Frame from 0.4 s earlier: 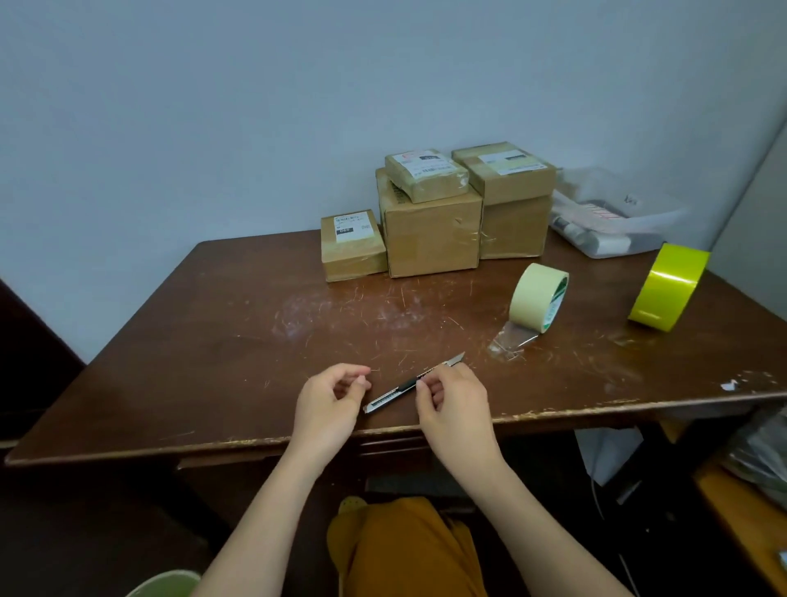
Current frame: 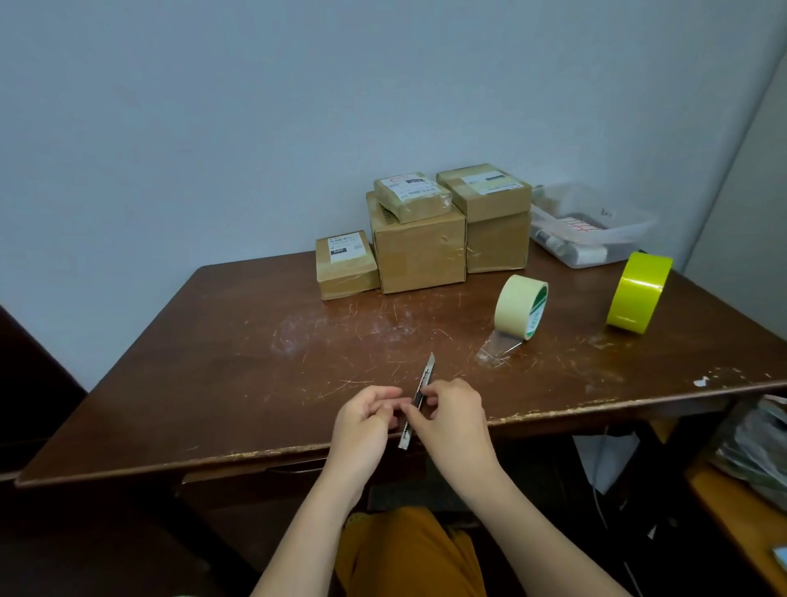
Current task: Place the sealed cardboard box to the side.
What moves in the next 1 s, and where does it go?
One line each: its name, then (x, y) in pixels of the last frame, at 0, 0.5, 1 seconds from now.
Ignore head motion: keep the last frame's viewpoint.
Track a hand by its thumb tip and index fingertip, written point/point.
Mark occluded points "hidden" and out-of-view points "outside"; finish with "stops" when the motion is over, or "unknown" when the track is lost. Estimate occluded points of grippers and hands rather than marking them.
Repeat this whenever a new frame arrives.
silver and black utility knife: (418, 400) (456, 346) (475, 346)
right hand: (405, 396)/(420, 384) (458, 362)/(461, 359) (485, 351)/(463, 353)

